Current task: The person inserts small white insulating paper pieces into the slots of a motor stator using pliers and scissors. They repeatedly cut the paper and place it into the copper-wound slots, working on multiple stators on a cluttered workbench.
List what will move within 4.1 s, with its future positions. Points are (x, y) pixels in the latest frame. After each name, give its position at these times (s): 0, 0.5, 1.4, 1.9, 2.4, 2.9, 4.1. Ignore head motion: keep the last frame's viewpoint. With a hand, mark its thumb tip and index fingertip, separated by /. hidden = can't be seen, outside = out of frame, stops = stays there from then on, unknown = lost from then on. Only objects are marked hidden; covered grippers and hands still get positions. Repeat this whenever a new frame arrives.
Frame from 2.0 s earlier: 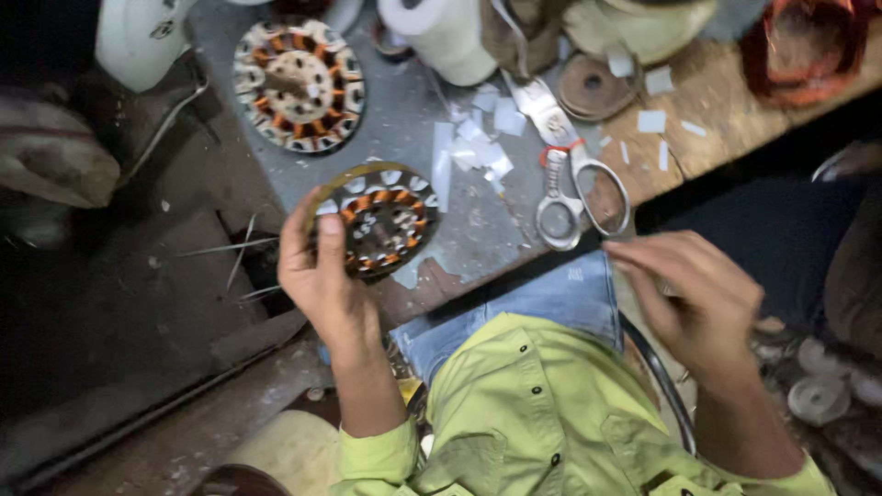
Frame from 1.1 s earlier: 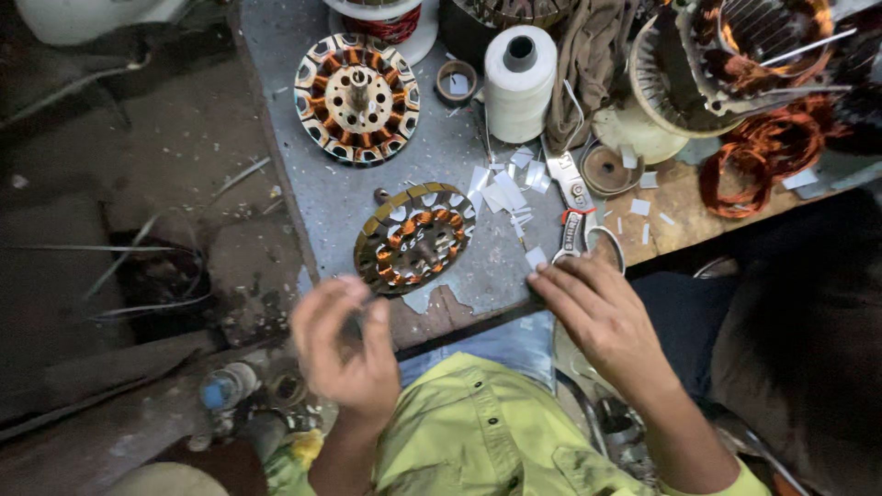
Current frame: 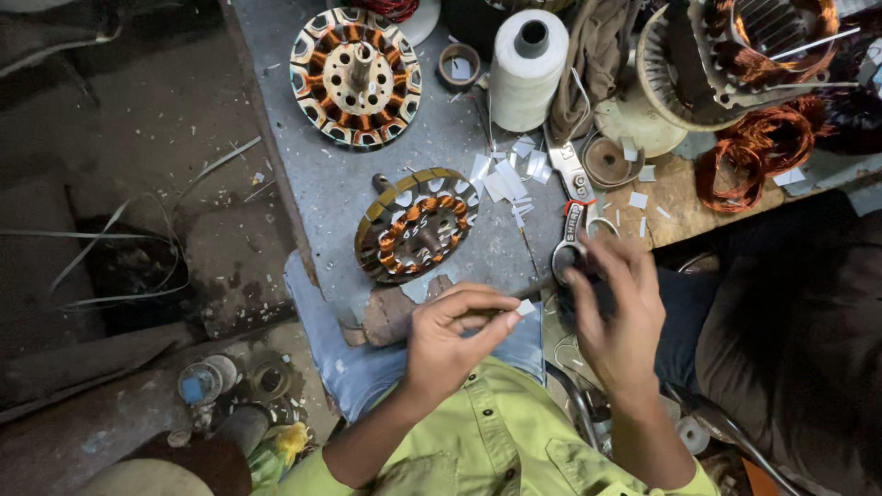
large metal scissors with red band: (579, 198) (599, 298) (519, 337) (524, 342) (579, 212) (575, 190) (575, 190)
small white insulating paper piece: (525, 307) (520, 293) (482, 287) (482, 295) (507, 299) (528, 303) (504, 293)
left hand: (508, 319)/(510, 301) (508, 303)/(513, 283) (489, 292)/(488, 250) (489, 305)/(486, 260) (483, 319)/(489, 309) (496, 326)/(507, 307) (356, 266)/(333, 220)
right hand: (572, 276)/(588, 242) (591, 350)/(615, 285) (483, 373)/(503, 330) (494, 383)/(506, 338) (572, 272)/(596, 202) (536, 308)/(540, 285) (517, 305)/(524, 286)

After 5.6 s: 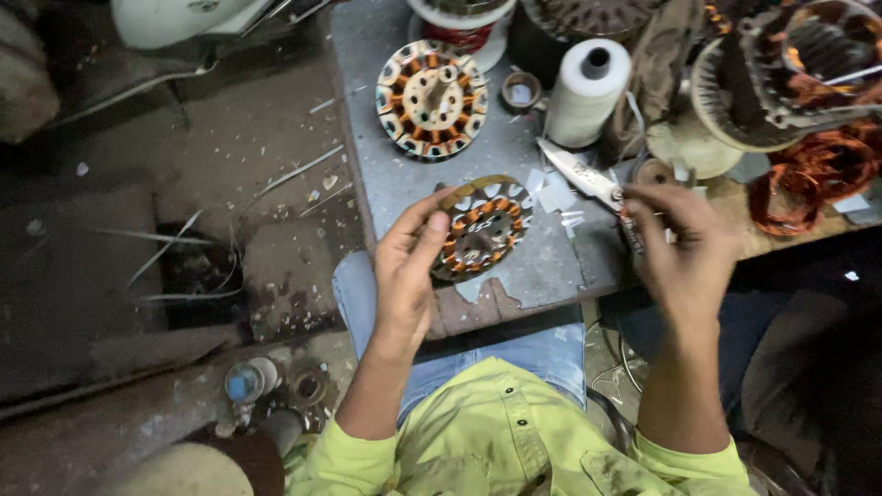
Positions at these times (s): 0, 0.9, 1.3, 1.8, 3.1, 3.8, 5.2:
dark copper-wound stator with shaft: (481, 227) (469, 223) (469, 223) (469, 223) (469, 223) (469, 223) (478, 252)
large metal scissors with red band: (616, 201) (616, 201) (621, 209) (629, 339) (619, 209) stops
small white insulating paper piece: hidden (570, 272) (548, 274) (557, 257) hidden (536, 301) (479, 245)
left hand: (442, 218)/(453, 195) (557, 281)/(558, 252) (546, 279)/(550, 260) (544, 266)/(550, 243) (533, 298)/(537, 286) (525, 316)/(522, 298) (461, 279)/(453, 252)
right hand: (631, 208)/(632, 195) (604, 275)/(604, 251) (642, 269)/(653, 195) (632, 336)/(618, 319) (597, 265)/(634, 191) (554, 316)/(549, 296) (477, 267)/(495, 249)

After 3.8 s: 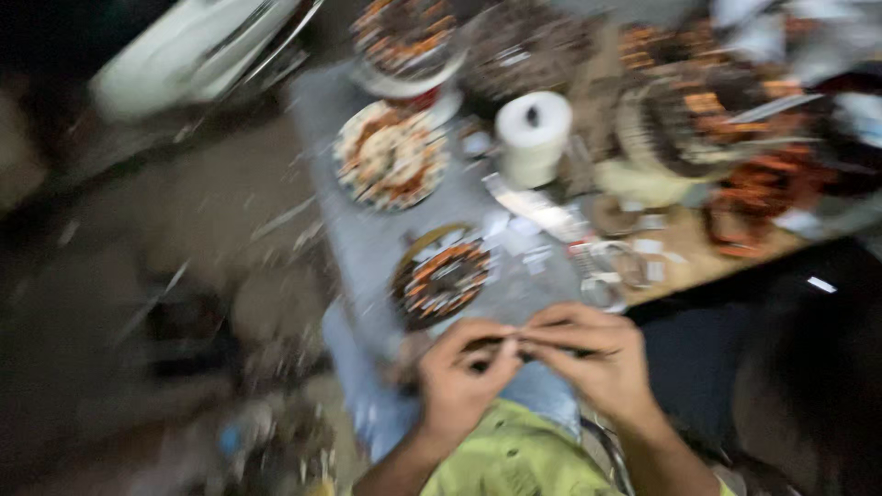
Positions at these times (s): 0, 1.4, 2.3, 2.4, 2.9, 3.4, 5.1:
dark copper-wound stator with shaft: (442, 276) (453, 296) (470, 279) (470, 276) (465, 274) (461, 271) (423, 284)
large metal scissors with red band: (576, 240) (576, 240) (576, 240) (576, 240) (576, 240) (576, 240) (626, 255)
small white insulating paper piece: (515, 336) (453, 290) hidden hidden hidden hidden hidden
left hand: (507, 351)/(503, 335) (439, 324)/(429, 299) (450, 268)/(443, 248) (453, 263)/(441, 248) (462, 268)/(449, 245) (458, 267)/(442, 243) (539, 338)/(544, 318)
right hand: (534, 350)/(527, 331) (454, 310)/(469, 293) (545, 283)/(550, 267) (542, 282)/(545, 266) (484, 267)/(480, 247) (578, 237)/(578, 220) (640, 306)/(635, 236)

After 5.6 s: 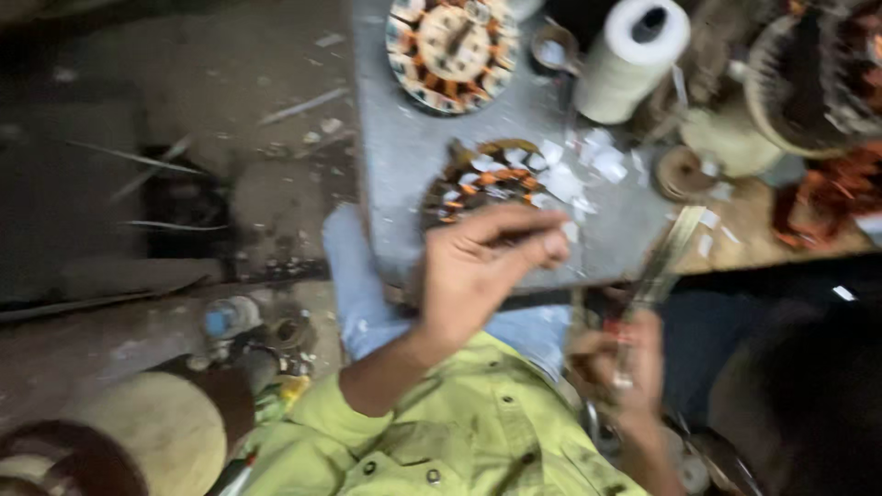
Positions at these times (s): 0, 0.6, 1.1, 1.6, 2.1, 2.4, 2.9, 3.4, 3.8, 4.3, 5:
dark copper-wound stator with shaft: (485, 186) (485, 186) (485, 186) (485, 186) (485, 186) (485, 186) (485, 186) (506, 215) (518, 232) (536, 253) (541, 276)
large metal scissors with red band: (630, 320) (553, 322) (627, 291) (650, 211) stops
small white insulating paper piece: (568, 231) (554, 247) (556, 272) (575, 312) (561, 310) (550, 309) (578, 297) (530, 225) (534, 218) (555, 262) hidden
left hand: (553, 248)/(560, 220) (561, 254)/(566, 215) (547, 280)/(553, 254) (562, 306)/(570, 299) (547, 317)/(540, 304) (538, 324)/(529, 316) (495, 275)/(460, 254) (509, 234)/(496, 200) (517, 251)/(508, 218) (529, 276)/(518, 239) (529, 291)/(519, 263)
right hand: (635, 332)/(589, 339) (542, 348)/(545, 314) (595, 321)/(630, 273) (620, 292)/(629, 257) (578, 321)/(581, 297) (566, 320)/(566, 300) (586, 303)/(596, 283) (538, 240)/(551, 225) (534, 237)/(552, 233) (543, 272)/(601, 206) (558, 279)/(634, 244)

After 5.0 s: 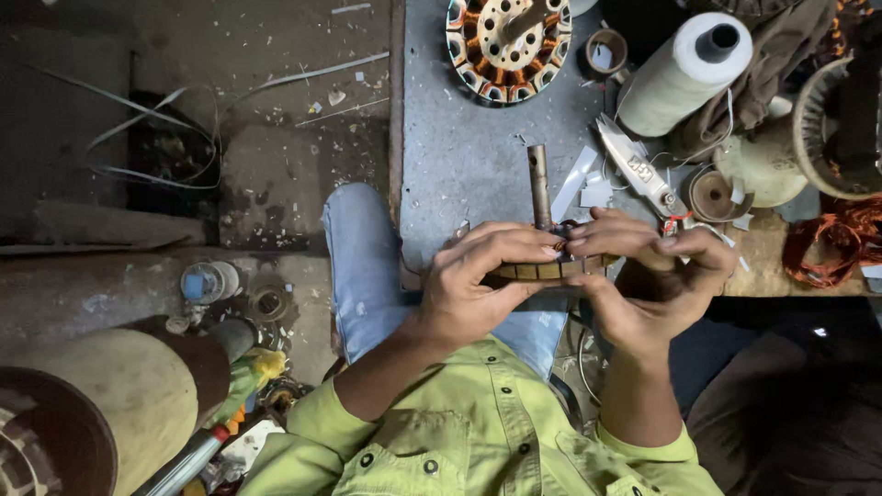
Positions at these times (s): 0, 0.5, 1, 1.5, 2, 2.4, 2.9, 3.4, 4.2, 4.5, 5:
dark copper-wound stator with shaft: (549, 266) (547, 216) (527, 190) (520, 194) (526, 186) stops
large metal scissors with red band: (671, 212) (671, 212) (671, 212) (671, 212) (671, 212) (703, 213) (575, 336) (557, 318) (711, 211) stops
small white insulating paper piece: hidden hidden (594, 200) (592, 203) (584, 266) (597, 269) (599, 246) (577, 242) (608, 284) (618, 298) (550, 294)
left hand: (542, 281)/(540, 252) (535, 240)/(533, 184) (513, 200)/(498, 163) (513, 180)/(502, 160) (589, 278)/(595, 247) (594, 273)/(601, 256) (598, 257)/(604, 221) (580, 256)/(589, 205) (617, 349)/(632, 340) (605, 318)/(611, 280) (532, 297)/(527, 286)
right hand: (575, 271)/(659, 242) (667, 208)/(679, 191) (602, 218)/(601, 193) (615, 216)/(618, 203) (662, 279)/(669, 250) (700, 275)/(731, 202) (571, 385)/(553, 318) (513, 359)/(549, 304) (662, 289)/(637, 288) (623, 303)/(628, 288) (583, 325)/(586, 294)

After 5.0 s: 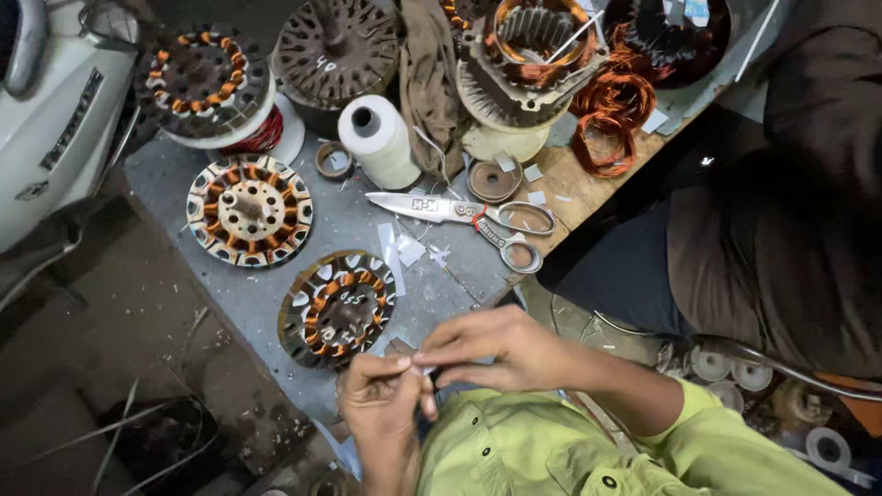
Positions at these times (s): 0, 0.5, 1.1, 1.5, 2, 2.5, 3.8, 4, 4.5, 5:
dark copper-wound stator with shaft: (336, 309) (333, 321) (368, 301) (382, 299) (386, 301) (400, 320) (324, 295) (334, 285) (334, 296) (340, 291)
small white insulating paper piece: (419, 366) (449, 327) (418, 311) (381, 302) (384, 297) (407, 322) hidden hidden hidden hidden
small white insulating paper piece: hidden hidden hidden hidden hidden hidden (393, 247) (392, 232) (404, 267) (416, 305)
left hand: (421, 369)/(408, 366) (286, 365)/(263, 342) (349, 330)/(333, 311) (375, 328)/(352, 308) (375, 336)/(352, 315) (386, 350)/(363, 331) (268, 303)/(275, 273) (290, 278)/(280, 268) (294, 293)/(269, 276) (421, 317)/(399, 288)
right hand: (449, 377)/(425, 358) (464, 334)/(457, 316) (428, 308)/(426, 291) (390, 295)/(390, 283) (392, 303)/(398, 290) (399, 328)/(398, 228) (431, 217)/(421, 201) (415, 249)/(406, 229) (429, 256)/(403, 233) (463, 311)/(426, 288)

